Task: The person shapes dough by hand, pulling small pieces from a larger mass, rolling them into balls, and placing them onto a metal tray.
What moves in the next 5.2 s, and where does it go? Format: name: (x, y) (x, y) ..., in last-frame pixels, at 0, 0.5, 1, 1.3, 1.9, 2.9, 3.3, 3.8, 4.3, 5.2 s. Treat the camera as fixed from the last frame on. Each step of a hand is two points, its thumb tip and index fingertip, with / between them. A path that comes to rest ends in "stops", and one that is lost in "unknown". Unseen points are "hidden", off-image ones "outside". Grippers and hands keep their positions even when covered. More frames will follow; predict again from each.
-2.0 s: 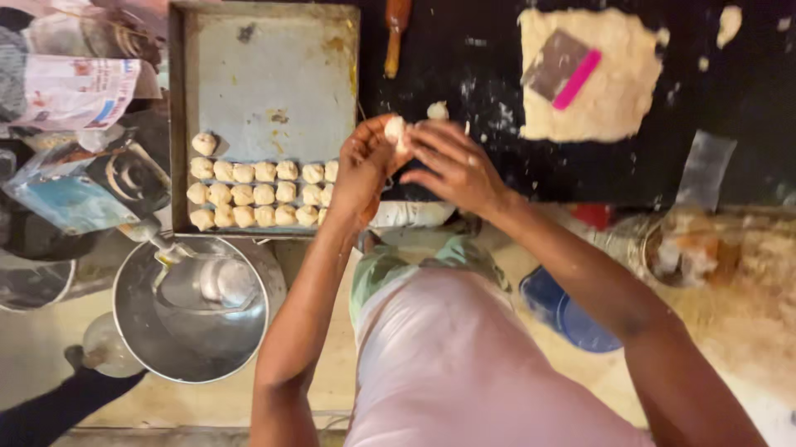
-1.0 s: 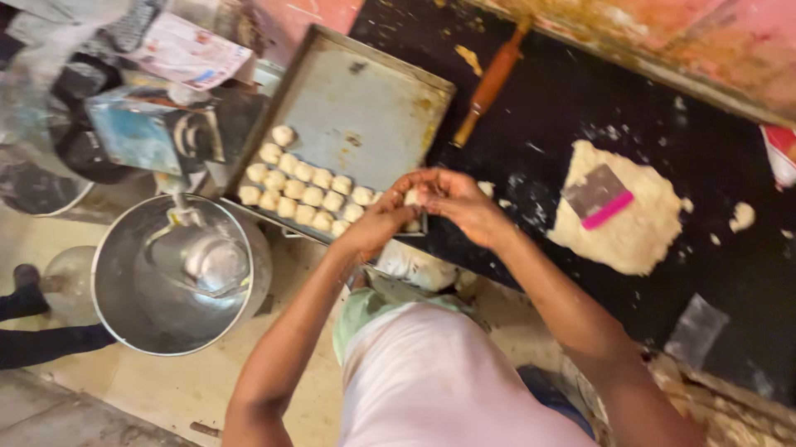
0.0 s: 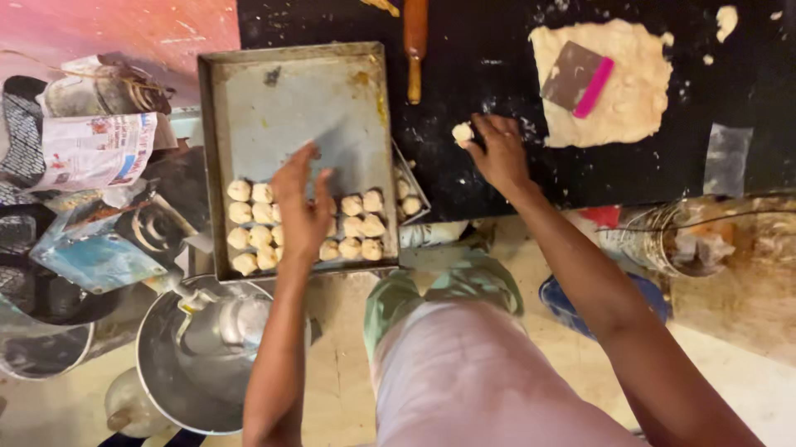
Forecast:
metal dough scraper with pink handle: (577, 79) (577, 79) (577, 79) (594, 65) outside (692, 85) outside outside outside (626, 120)
dough scrap: (463, 133) (445, 128) outside (434, 8) stops
long dough strip: hidden hidden hidden hidden hidden (591, 94) (556, 118) (636, 163) (631, 161) (629, 160)
left hand: (324, 172)/(308, 144) (481, 187)/(473, 150) (472, 144)/(460, 113) (487, 177)/(479, 142) (497, 180)/(491, 144) (570, 102)/(563, 69) (563, 78)/(554, 62) (601, 177)/(588, 171) (559, 174)/(555, 161) (547, 170)/(543, 158)
right hand: (469, 130)/(474, 107) (471, 141)/(463, 126) (481, 57)/(486, 4) (570, 69)/(607, 39) (611, 9)/outside (627, 99)/(637, 84) (596, 126)/(600, 93) (672, 167)/(673, 151) (606, 199)/(596, 169) (597, 128)/(614, 107)

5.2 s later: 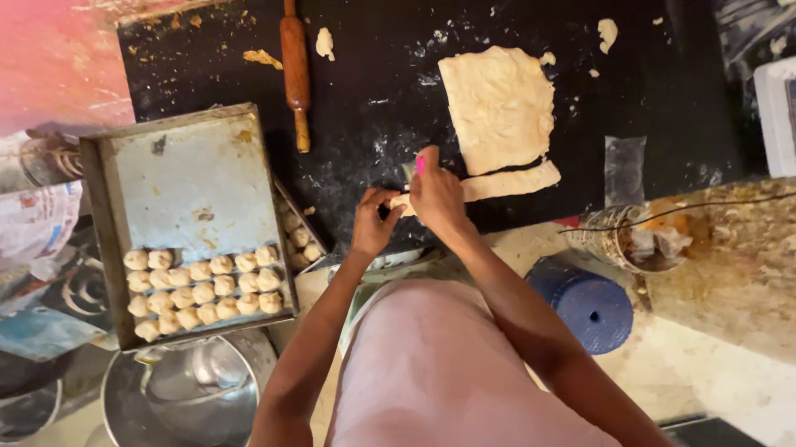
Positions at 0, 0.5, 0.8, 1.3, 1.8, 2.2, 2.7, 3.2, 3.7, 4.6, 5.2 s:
metal dough scraper with pink handle: (415, 171) (492, 174) (522, 184) (538, 172) (459, 135) stops
small dough piece: hidden (408, 201) (409, 205) (407, 171) (320, 227) (263, 267) (288, 244) (292, 256) (166, 305) (155, 269) (155, 269)
small dough piece: hidden (419, 190) (419, 190) (419, 190) (419, 190) (419, 190) (419, 190) (419, 190) (419, 190) (414, 180) (366, 204)
left hand: (404, 206)/(398, 194) (404, 209)/(399, 199) (408, 211)/(402, 204) (382, 173)/(397, 171) (316, 246)/(312, 226) (227, 304)/(230, 283) (271, 281)/(260, 265) (266, 282)/(271, 254) (112, 356)/(142, 308) (322, 257)/(309, 224) (372, 223)/(369, 200)
right hand: (422, 168)/(431, 148) (485, 164)/(497, 150) (519, 164)/(531, 152) (538, 145)/(552, 132) (302, 257)/(290, 251) (212, 304)/(198, 297) (317, 266)/(304, 240) (274, 303)/(257, 305) (171, 355)/(143, 349) (402, 208)/(391, 195) (379, 220)/(375, 205)

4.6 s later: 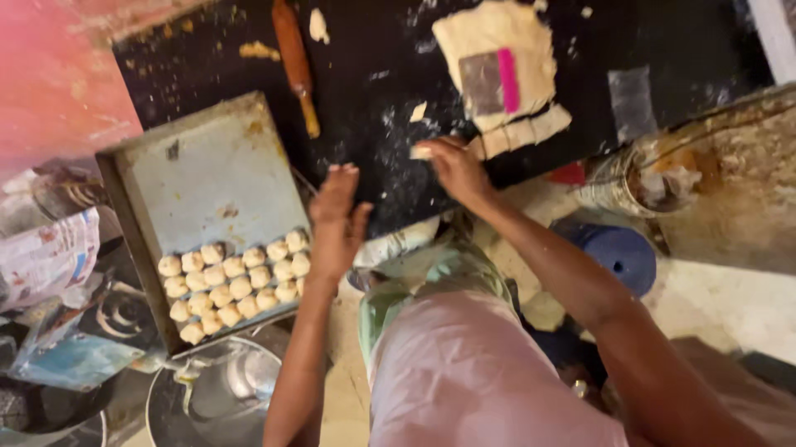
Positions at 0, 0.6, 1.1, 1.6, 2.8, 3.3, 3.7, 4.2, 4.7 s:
small dough piece: (423, 151) (381, 181) (350, 197) (280, 261) (199, 259) stops
small dough piece: (476, 148) (476, 148) (476, 148) (476, 148) (390, 174) (367, 215) (389, 174) (373, 191) (371, 183)
left hand: (365, 210)/(350, 177) (405, 173)/(399, 151) (347, 199)/(341, 184) (237, 296)/(235, 262) (415, 167)/(407, 149) (393, 207)/(367, 187) (387, 192)/(379, 155) (368, 213)/(373, 190) (363, 194)/(365, 187)
right hand: (431, 154)/(420, 141) (413, 165)/(407, 152) (348, 187)/(336, 176) (222, 299)/(197, 280) (512, 67)/(506, 69) (538, 26)/(534, 22) (402, 179)/(394, 158) (382, 189)/(372, 169) (394, 185)/(379, 165)

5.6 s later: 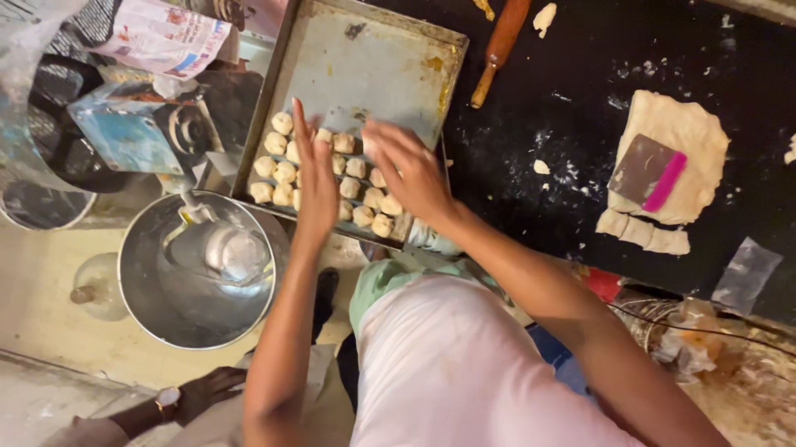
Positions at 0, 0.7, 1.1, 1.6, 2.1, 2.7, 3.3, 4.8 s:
small dough piece: (612, 223) (620, 236) (466, 163) (516, 191) (512, 170) (481, 203) (393, 139) (394, 147)
small dough piece: (638, 232) (638, 232) (638, 232) (638, 232) (638, 232) (638, 232) (638, 232) (461, 166)
left hand: (319, 146)/(295, 109) (531, 219)/(544, 192) (513, 172)/(505, 148) (534, 200)/(549, 166) (545, 196)/(552, 169) (498, 203)/(514, 184) (377, 123)/(366, 98) (469, 170)/(473, 151)
right hand: (377, 158)/(366, 140) (659, 245)/(657, 232) (557, 195)/(557, 187) (561, 214)/(572, 192) (583, 228)/(600, 193) (518, 206)/(525, 199) (397, 136)/(386, 112) (492, 175)/(492, 167)

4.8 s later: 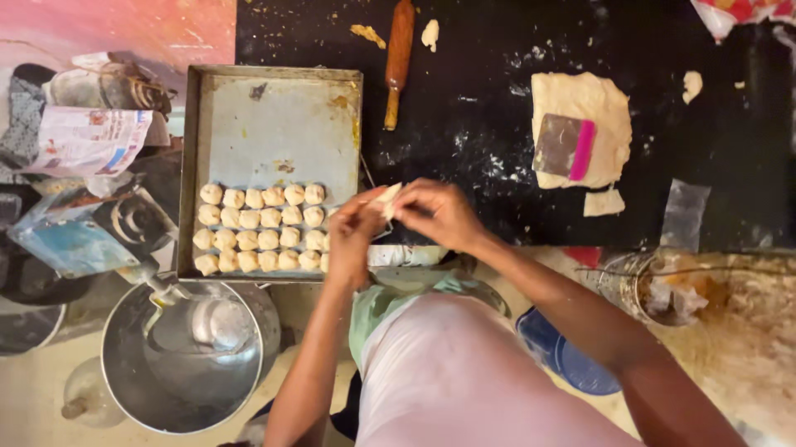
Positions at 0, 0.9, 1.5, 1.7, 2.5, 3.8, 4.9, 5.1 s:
small dough piece: (388, 199) (440, 172) (416, 207) (381, 222) hidden (357, 201) stops
small dough piece: (603, 202) (603, 202) (603, 202) (603, 202) (603, 202) (424, 186) (434, 183) (447, 198)
left hand: (380, 211)/(381, 192) (466, 189)/(466, 171) (415, 217)/(423, 195) (384, 233)/(389, 202) (429, 214)/(415, 175) (445, 185)/(442, 177) (459, 193)/(453, 176) (455, 204)/(454, 196)
right hand: (401, 212)/(398, 205) (522, 214)/(507, 200) (435, 218)/(423, 209) (375, 231)/(365, 218) (649, 220)/(655, 211) (487, 215)/(491, 205) (510, 221)/(500, 209) (490, 205)/(480, 183)

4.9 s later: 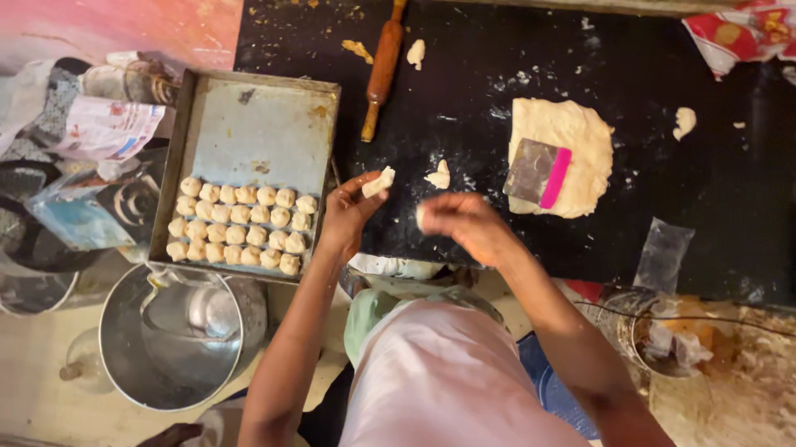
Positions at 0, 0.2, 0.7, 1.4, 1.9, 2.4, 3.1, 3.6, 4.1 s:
dough scrap: (415, 53) (415, 53) (415, 53) (415, 53) (415, 53) (415, 53) (415, 53) (415, 65) (440, 188)
small dough piece: (378, 183) (390, 199) (359, 184) (285, 208) (222, 215) (215, 184) (205, 147) stops
left hand: (385, 194)/(381, 177) (378, 205)/(380, 197) (339, 187)/(344, 169) (263, 218)/(275, 189) (135, 211)/(111, 182) (182, 175)/(155, 144) (362, 205)/(349, 170) (372, 193)/(369, 172) (445, 203)/(452, 177)
right hand: (423, 227)/(419, 214) (406, 209)/(400, 187) (350, 214)/(348, 204) (270, 229)/(253, 216) (174, 227)/(149, 205) (267, 158)/(260, 144) (473, 130)/(465, 117) (424, 54)/(427, 51) (461, 188)/(461, 181)

